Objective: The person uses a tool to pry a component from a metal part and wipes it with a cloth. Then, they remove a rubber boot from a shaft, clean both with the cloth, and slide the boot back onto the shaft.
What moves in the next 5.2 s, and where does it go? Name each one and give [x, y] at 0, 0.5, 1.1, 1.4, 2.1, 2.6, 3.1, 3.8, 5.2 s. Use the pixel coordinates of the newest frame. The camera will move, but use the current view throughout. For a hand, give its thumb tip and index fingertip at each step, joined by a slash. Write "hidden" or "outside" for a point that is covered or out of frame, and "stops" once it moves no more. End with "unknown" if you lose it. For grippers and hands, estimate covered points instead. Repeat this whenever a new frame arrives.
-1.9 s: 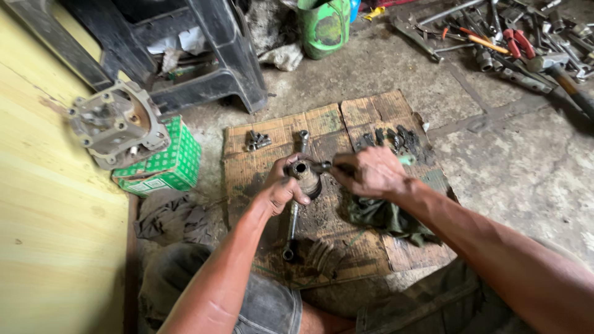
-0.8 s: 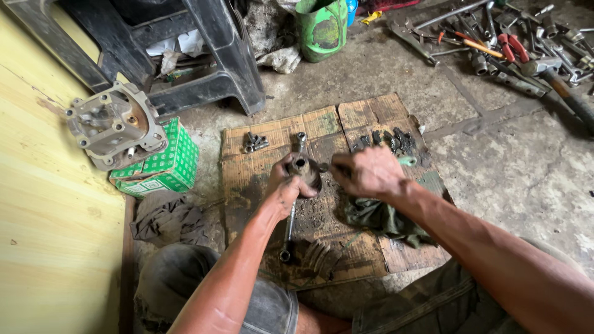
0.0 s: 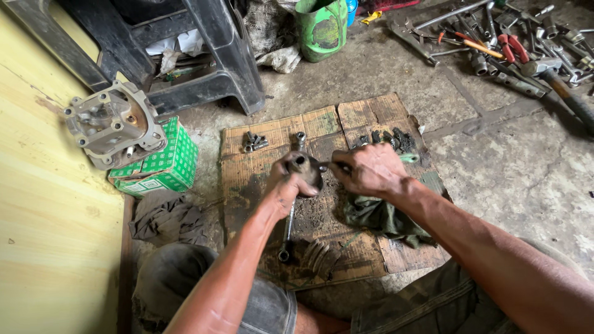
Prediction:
left hand: [311, 189]/[312, 159] [325, 177]/[304, 157] [317, 178]/[311, 163] [318, 184]/[311, 167] [319, 184]/[306, 163] [327, 183]/[313, 166] [310, 182]/[311, 164] [291, 177]/[302, 169] [287, 173]/[291, 156]
right hand: [332, 167]/[341, 169] [339, 163]/[346, 162] [335, 173]/[344, 179] [335, 171]/[342, 171] [334, 167]/[339, 168] [337, 167]/[344, 170] [338, 180]/[344, 179] [338, 172]/[339, 168] [338, 167]/[344, 167]

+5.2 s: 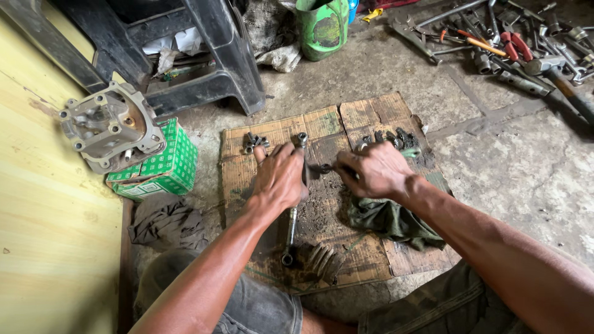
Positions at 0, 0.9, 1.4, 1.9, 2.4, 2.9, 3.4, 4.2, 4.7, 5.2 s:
ribbed cylindrical metal part: [304, 171] [295, 176] [312, 174] [314, 175] [317, 174] [318, 172] [300, 169] [303, 162] [285, 170] [287, 172]
green-handled knife: [368, 161] [383, 155] [360, 160] [375, 161] [383, 163] [372, 165] [382, 175] [387, 178] [435, 154] [427, 197]
left hand: [288, 175]/[292, 157] [305, 186]/[306, 175] [316, 194]/[301, 154] [326, 199]/[311, 158] [330, 200]/[320, 165] [332, 195]/[323, 165] [307, 166]/[304, 158] [319, 170]/[306, 150] [283, 164]/[281, 163] [288, 158]/[286, 160]
right hand: [341, 169]/[347, 169] [364, 160]/[347, 162] [340, 165]/[337, 162] [351, 162]/[343, 162] [350, 158]/[345, 160] [347, 163]/[344, 165] [352, 169]/[346, 166] [343, 173]/[340, 171] [415, 153]/[399, 143] [426, 196]/[425, 195]

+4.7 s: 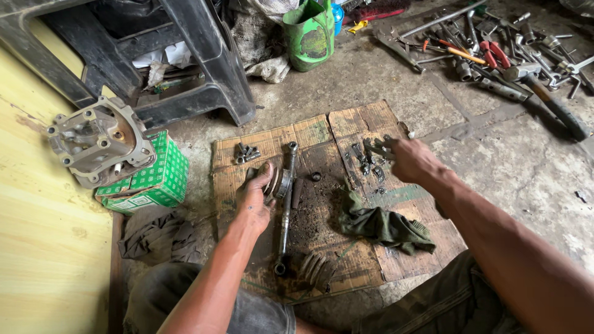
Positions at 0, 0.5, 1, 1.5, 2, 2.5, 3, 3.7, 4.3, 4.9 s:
ribbed cylindrical metal part: [273, 181] [274, 182] [269, 181] [272, 186] [287, 190] [295, 195] [293, 183] [256, 142] [272, 160] hidden
green-handled knife: [408, 161] [408, 202] [399, 230] stops
dark green cloth: [382, 225] [382, 225] [382, 225] [361, 217] [297, 191] [326, 172] [325, 167] [334, 166] [366, 181] [353, 178]
left hand: [271, 175]/[269, 174] [275, 169]/[273, 171] [272, 169]/[273, 170] [277, 173]/[277, 175] [283, 169]/[296, 181] [283, 172]/[300, 172] [278, 161]/[301, 162] [247, 112]/[261, 115] [268, 137]/[273, 147] [310, 145]/[319, 162]
right hand: [398, 159]/[383, 150] [412, 201]/[411, 199] [391, 194]/[387, 193] [357, 196]/[341, 192] [307, 197]/[294, 156] [333, 188]/[324, 144] [329, 201]/[317, 136] [361, 160]/[359, 137] [378, 114]/[346, 129] [358, 140]/[342, 155]

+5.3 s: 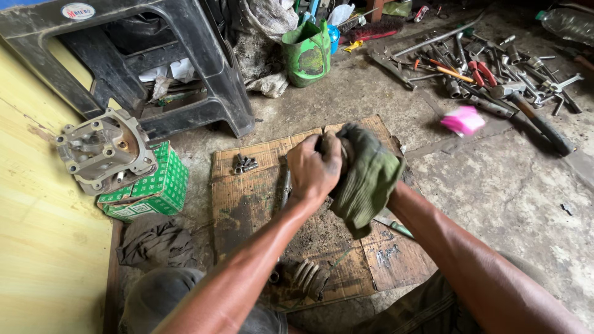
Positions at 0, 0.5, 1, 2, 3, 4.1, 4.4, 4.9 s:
dark green cloth: [366, 178] [351, 183] [334, 190] [353, 187] [358, 208] [345, 193] [359, 202] [350, 180]
left hand: [333, 136]/[333, 157] [321, 201]/[310, 199] [305, 220]/[320, 218] [333, 168]/[326, 179] [323, 206]/[323, 197] [307, 194]/[308, 203] [329, 184]/[324, 174] [318, 185]/[316, 169]
right hand: [353, 159]/[341, 174] [335, 170]/[325, 184] [320, 192]/[314, 199] [340, 187]/[333, 190] [355, 180]/[346, 186] [328, 205]/[337, 200] [339, 173]/[336, 185] [334, 185]/[330, 189]

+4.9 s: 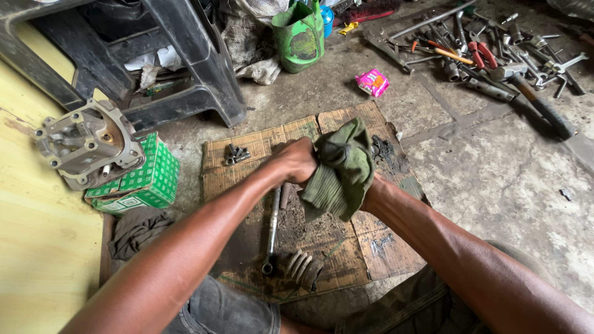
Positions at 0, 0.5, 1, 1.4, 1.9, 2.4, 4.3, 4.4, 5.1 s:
ribbed cylindrical metal part: hidden hidden hidden hidden [315, 156] hidden [312, 200] [310, 196] [297, 182]
dark green cloth: [342, 169] [322, 183] [327, 192] [342, 177] [348, 166] [320, 165] [326, 171] [340, 157] [333, 183]
left hand: [308, 175]/[307, 158] [279, 199]/[280, 200] [293, 210]/[299, 200] [305, 179]/[305, 178] [294, 160]/[302, 143] [296, 200]/[291, 179] [316, 237]/[323, 204] [320, 229]/[320, 197] [308, 210]/[298, 176]
right hand: [325, 175]/[322, 178] [322, 166]/[309, 179] [304, 177]/[299, 174] [329, 158]/[323, 161] [363, 113]/[352, 129] [304, 161]/[318, 158] [315, 161]/[318, 160] [343, 128]/[328, 141] [341, 148]/[319, 159]

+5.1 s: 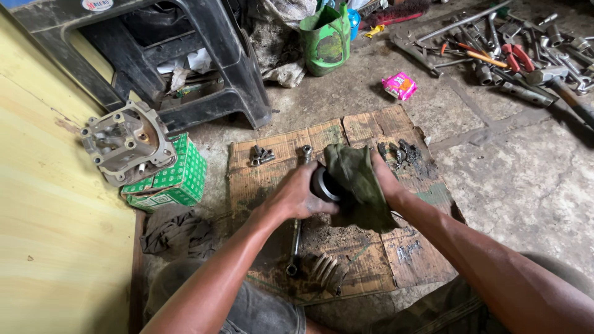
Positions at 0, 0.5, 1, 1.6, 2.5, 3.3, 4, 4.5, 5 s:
ribbed cylindrical metal part: [324, 184] [326, 178] [343, 158] [367, 129] hidden hidden hidden hidden hidden
dark green cloth: [358, 186] [357, 222] [346, 184] [376, 163] [349, 173] [334, 187] [359, 197] [359, 198] [371, 163]
left hand: [335, 212]/[325, 178] [309, 175]/[319, 157] [317, 201]/[312, 130] [354, 194]/[356, 191] [322, 156]/[323, 166] [310, 159]/[310, 197] [346, 159]/[341, 185] [364, 182]/[350, 161] [347, 146]/[355, 164]
right hand: [368, 151]/[345, 161] [347, 189]/[345, 200] [333, 185]/[337, 188] [393, 118]/[370, 121] [334, 187]/[343, 183] [331, 217]/[318, 190] [357, 154]/[347, 165] [354, 154]/[339, 164] [372, 142]/[370, 152]

